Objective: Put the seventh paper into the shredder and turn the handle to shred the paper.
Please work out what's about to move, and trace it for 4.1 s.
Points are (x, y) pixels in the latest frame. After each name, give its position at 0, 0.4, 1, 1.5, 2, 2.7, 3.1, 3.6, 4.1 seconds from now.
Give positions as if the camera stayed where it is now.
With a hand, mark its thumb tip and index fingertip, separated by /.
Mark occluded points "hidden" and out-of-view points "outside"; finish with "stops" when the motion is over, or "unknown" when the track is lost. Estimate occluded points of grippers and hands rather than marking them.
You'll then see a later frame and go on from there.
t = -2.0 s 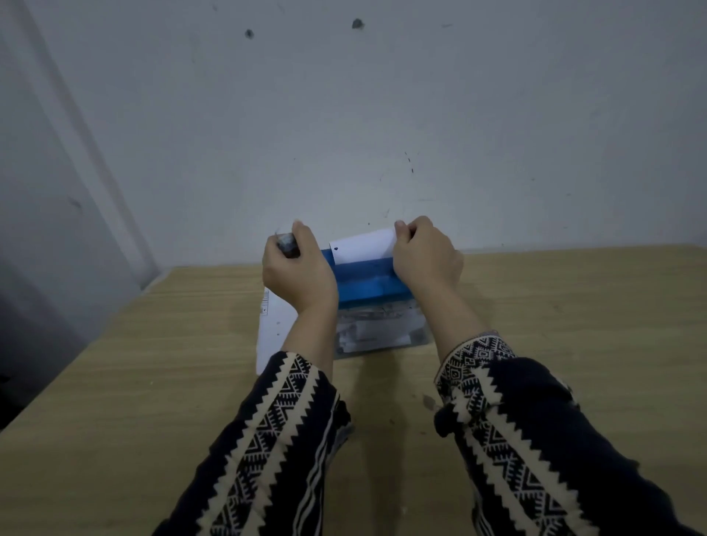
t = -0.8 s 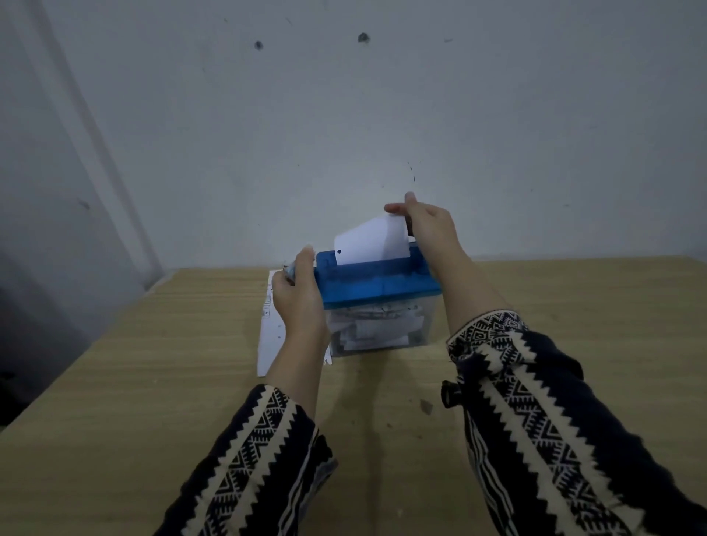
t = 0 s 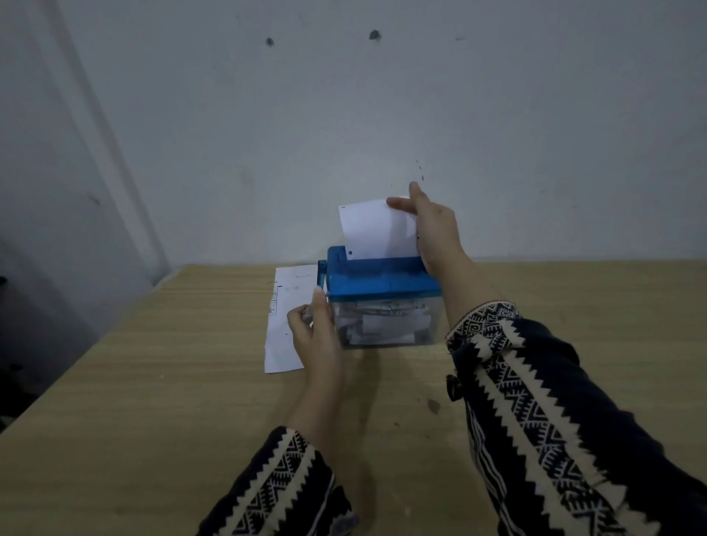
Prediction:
white paper sheet: (379, 229) (377, 217) (380, 226) (385, 212) (385, 213) (384, 219) (386, 215) (383, 214) (380, 226)
left hand: (315, 290)/(320, 301) (317, 303)/(314, 313) (323, 248)/(335, 290) (353, 245)/(336, 304) (352, 253)/(334, 243) (325, 206)/(336, 238) (322, 197)/(323, 237) (323, 294)/(333, 317) (319, 261)/(342, 305)
right hand: (409, 184)/(385, 206) (408, 183)/(382, 209) (406, 185)/(384, 211) (420, 185)/(394, 204) (420, 185)/(396, 202) (421, 184)/(395, 204) (423, 185)/(400, 200) (414, 188)/(394, 202) (423, 199)/(413, 223)

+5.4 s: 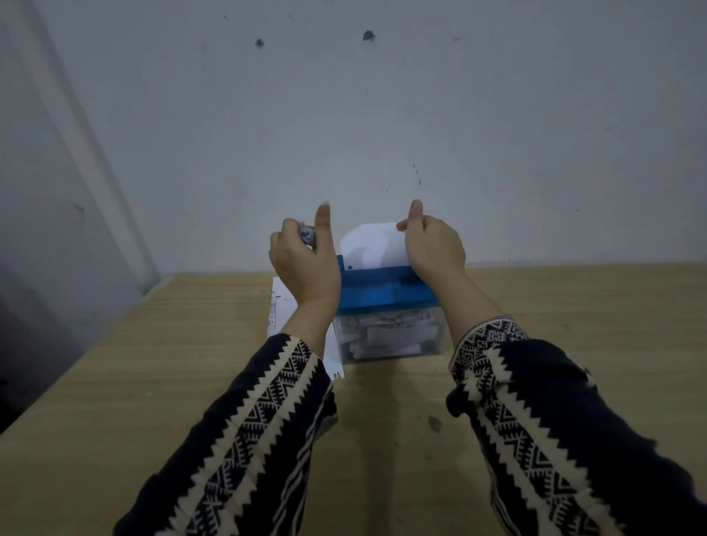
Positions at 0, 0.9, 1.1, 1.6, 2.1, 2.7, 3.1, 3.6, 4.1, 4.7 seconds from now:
left hand: (323, 205)/(314, 243) (309, 234)/(325, 270) (317, 285)/(325, 277) (320, 305)/(316, 311) (326, 300)/(328, 326) (342, 249)/(331, 331) (340, 257)/(352, 282) (335, 253)/(330, 250) (330, 232)/(332, 254) (356, 214)/(335, 239)
right hand: (419, 201)/(398, 225) (399, 215)/(392, 244) (403, 214)/(402, 250) (401, 215)/(396, 246) (400, 216)/(404, 256) (398, 216)/(405, 256) (401, 215)/(404, 246) (398, 214)/(413, 216) (406, 211)/(414, 237) (404, 208)/(415, 235)

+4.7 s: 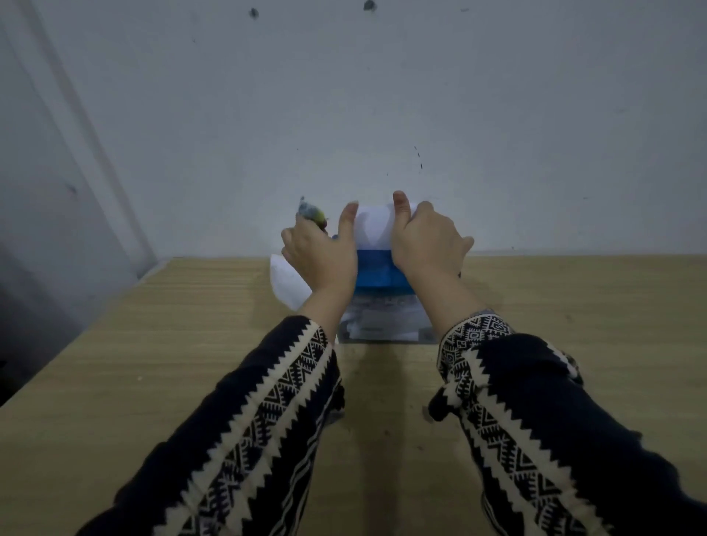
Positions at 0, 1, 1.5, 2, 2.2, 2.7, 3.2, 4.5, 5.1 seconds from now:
white paper sheet: (374, 227) (368, 235) (367, 237) (367, 244) (366, 246) (365, 251) (366, 255) hidden hidden
left hand: (352, 197)/(330, 223) (314, 289)/(313, 311) (309, 232)/(347, 268) (340, 224)/(327, 221) (336, 229)/(324, 226) (335, 224)/(318, 232) (315, 241)/(318, 275) (321, 297)/(312, 324) (334, 237)/(334, 267)

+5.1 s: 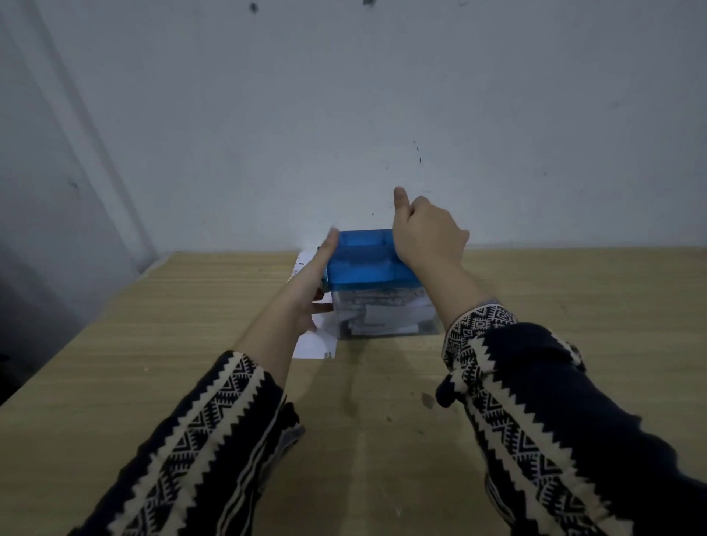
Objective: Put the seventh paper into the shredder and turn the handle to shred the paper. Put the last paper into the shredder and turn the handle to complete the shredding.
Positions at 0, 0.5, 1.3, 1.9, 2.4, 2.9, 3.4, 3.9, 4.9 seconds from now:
blue-lidded hand-crank paper shredder: (383, 284) (388, 282) (385, 282) (384, 279) (384, 279) (384, 279) (383, 281) (377, 295) (372, 297)
white paper sheet with printed marks: (315, 326) (315, 326) (315, 326) (315, 326) (308, 304) (305, 304) (293, 238) (354, 188) (372, 227)
left hand: (336, 229)/(335, 260) (353, 242)/(329, 236) (312, 255)/(326, 253) (329, 296)/(320, 299) (310, 308)/(265, 315) (288, 302)/(269, 314) (255, 194)/(260, 203) (303, 142)/(303, 146) (340, 224)/(336, 230)
right hand: (403, 189)/(409, 221) (425, 211)/(408, 225) (431, 209)/(413, 223) (431, 211)/(414, 224) (431, 209)/(415, 224) (431, 211)/(417, 224) (427, 212)/(417, 227) (424, 198)/(399, 234) (415, 231)/(433, 222)

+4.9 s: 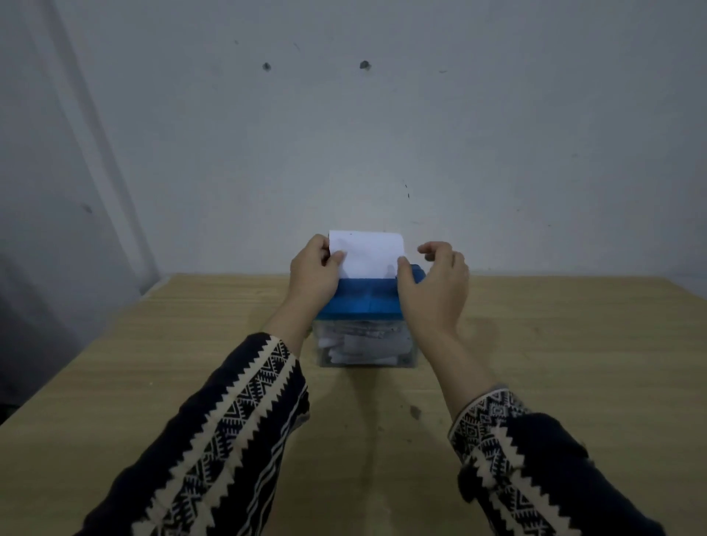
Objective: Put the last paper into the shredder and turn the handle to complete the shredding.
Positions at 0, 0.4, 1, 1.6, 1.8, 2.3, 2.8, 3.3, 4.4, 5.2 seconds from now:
blue-lidded hand-crank paper shredder: (366, 316) (357, 320) (347, 315) (339, 319) (338, 327) (348, 324) stops
white paper sheet with printed marks: (367, 254) (341, 261) (303, 231) (322, 239) (331, 242) (333, 264) (343, 255) (349, 261) stops
left hand: (338, 251)/(334, 256) (329, 257)/(323, 269) (294, 223)/(279, 247) (302, 231)/(288, 232) (303, 230)/(305, 224) (307, 252)/(317, 257) (316, 251)/(315, 260) (323, 256)/(314, 271) (257, 237)/(312, 259) (328, 264)/(318, 279)
right hand: (404, 258)/(419, 251) (388, 273)/(391, 276) (313, 297)/(358, 266) (322, 312)/(336, 277) (370, 314)/(342, 286) (369, 249)/(381, 243) (377, 257)/(369, 254) (391, 266)/(384, 274) (381, 260)/(375, 258) (388, 261)/(391, 259)

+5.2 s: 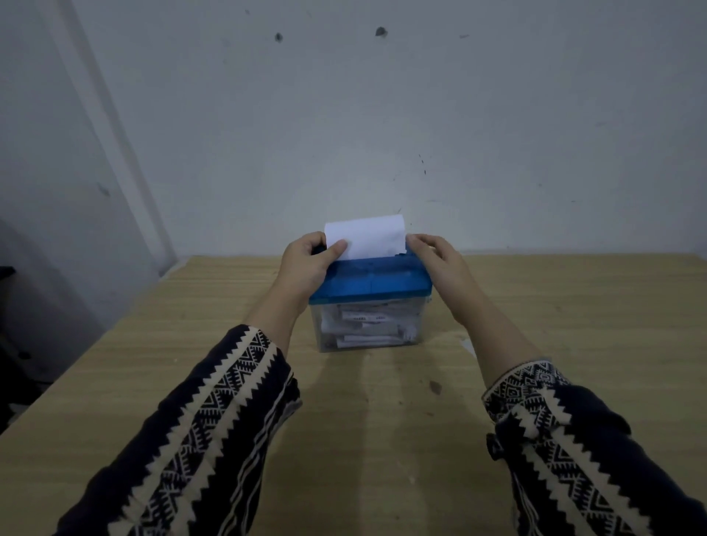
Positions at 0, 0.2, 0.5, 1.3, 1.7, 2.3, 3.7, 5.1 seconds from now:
left hand: (346, 241)/(336, 257) (345, 240)/(337, 258) (345, 240)/(343, 239) (347, 241)/(342, 236) (348, 242)/(343, 238) (350, 238)/(345, 240) (350, 238)/(347, 245) (358, 241)/(346, 257)
right hand: (408, 237)/(410, 236) (405, 260)/(408, 271) (405, 260)/(426, 275) (428, 272)/(433, 268) (429, 257)/(439, 270) (417, 209)/(425, 248) (444, 247)/(432, 293) (432, 243)/(430, 258)

